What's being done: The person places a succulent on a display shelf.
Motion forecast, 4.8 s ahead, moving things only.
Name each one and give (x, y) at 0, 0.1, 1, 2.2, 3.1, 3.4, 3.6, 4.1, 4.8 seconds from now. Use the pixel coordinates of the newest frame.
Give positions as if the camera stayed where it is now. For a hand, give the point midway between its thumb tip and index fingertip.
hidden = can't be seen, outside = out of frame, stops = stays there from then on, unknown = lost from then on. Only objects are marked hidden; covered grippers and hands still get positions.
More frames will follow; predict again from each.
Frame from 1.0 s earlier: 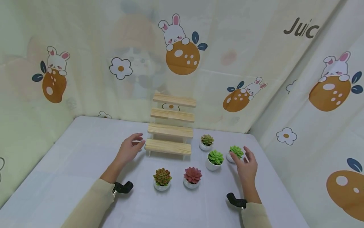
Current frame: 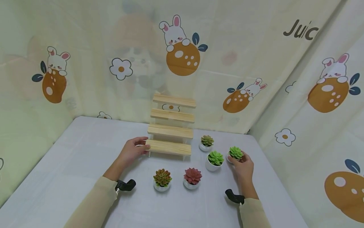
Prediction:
bright green succulent in squat white pot: (235, 155) (235, 154) (234, 154) (230, 142) (211, 134) (204, 129) (201, 126) (193, 120) (182, 106)
right hand: (239, 152) (239, 152) (236, 153) (232, 142) (214, 134) (208, 130) (204, 127) (197, 121) (186, 108)

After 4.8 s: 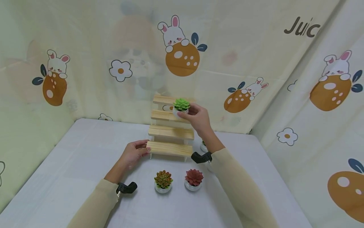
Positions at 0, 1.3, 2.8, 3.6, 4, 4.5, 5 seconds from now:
bright green succulent in squat white pot: (181, 107) (169, 95) (166, 92) stops
right hand: (186, 109) (174, 97) (171, 95) (182, 102) (189, 114) (198, 130) (208, 142)

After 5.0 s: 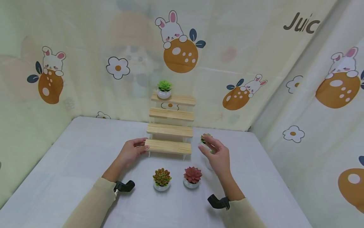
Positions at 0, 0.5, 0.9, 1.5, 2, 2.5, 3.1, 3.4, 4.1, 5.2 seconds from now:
bright green succulent in tall white pot: (216, 158) (216, 158) (216, 158) (215, 160) (215, 160) (215, 160) (212, 156) (210, 149) (203, 136) (194, 114)
right hand: (207, 140) (217, 150) (223, 154) (220, 159) (220, 157) (220, 157) (217, 153) (215, 147) (207, 133) (199, 113)

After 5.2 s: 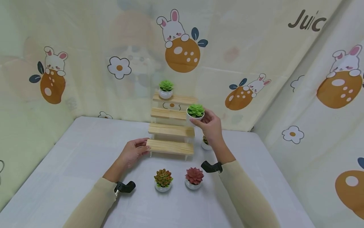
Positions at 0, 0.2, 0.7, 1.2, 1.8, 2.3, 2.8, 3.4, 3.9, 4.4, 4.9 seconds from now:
bright green succulent in tall white pot: (196, 114) (196, 109) (193, 98) (191, 93) (190, 91) stops
right hand: (201, 113) (200, 107) (197, 98) (196, 92) (196, 89) (194, 90) (194, 91) (195, 92) (199, 96) (203, 108) (207, 122)

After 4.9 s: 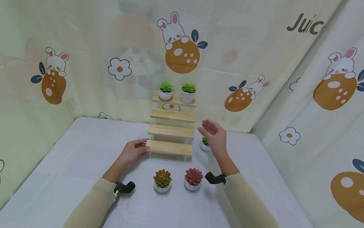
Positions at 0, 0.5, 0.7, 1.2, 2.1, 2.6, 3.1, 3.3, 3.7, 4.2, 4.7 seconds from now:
right hand: (207, 123) (212, 137) (216, 141) (220, 144) (214, 141) (213, 142) (213, 143) (214, 144) (214, 145) (212, 145) (210, 143)

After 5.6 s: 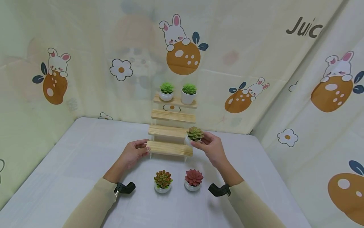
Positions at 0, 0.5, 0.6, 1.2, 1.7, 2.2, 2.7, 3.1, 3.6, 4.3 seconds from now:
olive green succulent in small white pot: (195, 136) (186, 128) (185, 127) (178, 119) (173, 115) (170, 112) (167, 111) (166, 109) stops
right hand: (199, 136) (191, 129) (190, 128) (184, 119) (179, 116) (176, 113) (172, 111) stops

